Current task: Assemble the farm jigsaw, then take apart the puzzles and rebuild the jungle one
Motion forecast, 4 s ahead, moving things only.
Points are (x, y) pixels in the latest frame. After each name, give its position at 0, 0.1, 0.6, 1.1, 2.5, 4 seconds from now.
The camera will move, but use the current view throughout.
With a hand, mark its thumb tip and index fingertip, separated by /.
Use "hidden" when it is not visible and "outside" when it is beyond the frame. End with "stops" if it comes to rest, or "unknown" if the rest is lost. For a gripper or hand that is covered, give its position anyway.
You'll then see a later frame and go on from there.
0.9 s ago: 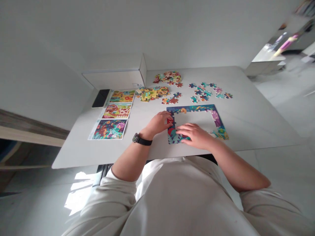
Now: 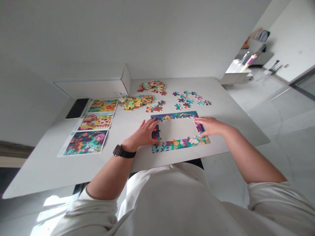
jungle puzzle border: (179, 131) (178, 131) (170, 130) stops
orange and brown puzzle piece: (150, 109) (150, 109) (150, 109) (150, 109) (149, 108) (161, 118)
left hand: (161, 144)/(159, 121) (159, 144)/(158, 121) (151, 141)/(150, 120) (151, 141)/(152, 120) (147, 109)/(147, 107) (161, 122)/(156, 116)
right hand: (200, 136)/(192, 122) (199, 136)/(191, 122) (191, 136)/(184, 123) (185, 125)/(182, 116) (185, 103)/(187, 96) (163, 119)/(165, 120)

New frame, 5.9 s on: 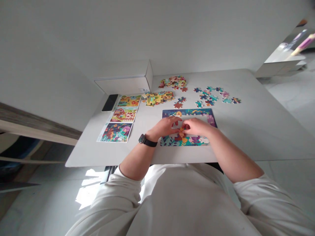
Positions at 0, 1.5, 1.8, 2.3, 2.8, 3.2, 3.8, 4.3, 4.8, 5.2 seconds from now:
red and blue puzzle piece: (210, 103) (210, 103) (210, 103) (210, 103) (210, 103) (210, 103) (211, 103) (206, 99) (180, 111) (179, 113)
left hand: (180, 131)/(182, 123) (178, 135)/(176, 119) (178, 135)/(176, 118) (177, 134)/(176, 117) (179, 123)/(178, 113) (176, 122)/(177, 112) (177, 122)/(177, 112) (178, 117)/(177, 113) (181, 114)/(176, 118) (180, 115)/(175, 119)
right hand: (183, 133)/(183, 130) (208, 125)/(202, 116) (207, 125)/(201, 115) (206, 116)/(203, 111) (214, 98)/(211, 96) (211, 104)/(209, 101) (211, 107)/(210, 102) (205, 100)/(206, 97) (182, 113)/(183, 110) (182, 113)/(183, 112)

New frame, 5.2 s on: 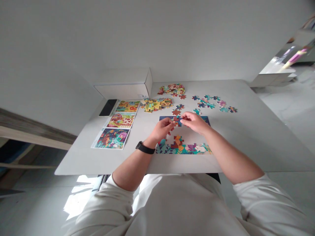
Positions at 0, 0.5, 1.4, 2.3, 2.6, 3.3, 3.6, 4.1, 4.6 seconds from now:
red and blue puzzle piece: (177, 121) (177, 129) (178, 132) stops
left hand: (178, 123)/(173, 126) (170, 119)/(169, 118) (175, 133)/(176, 128) (177, 135)/(177, 135) (174, 125)/(175, 123) (169, 122)/(171, 116) (169, 122)/(171, 117) (167, 114)/(168, 110) (177, 113)/(171, 107)
right hand: (179, 121)/(181, 120) (179, 129)/(180, 127) (182, 131)/(180, 127) (182, 133)/(180, 131) (182, 128)/(181, 127) (210, 112)/(208, 113) (208, 114)/(207, 115) (208, 111)/(207, 112) (206, 109)/(206, 110)

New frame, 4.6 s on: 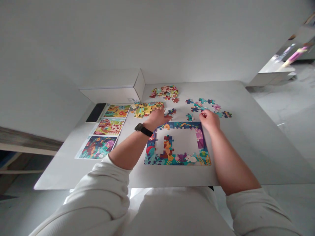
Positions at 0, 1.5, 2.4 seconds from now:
reddish-brown puzzle piece: (168, 117) (162, 135) (165, 137)
left hand: (170, 118)/(163, 112) (162, 133)/(157, 129) (164, 141)/(161, 137)
right hand: (200, 115)/(200, 115) (166, 140)/(167, 138) (167, 134)/(168, 123)

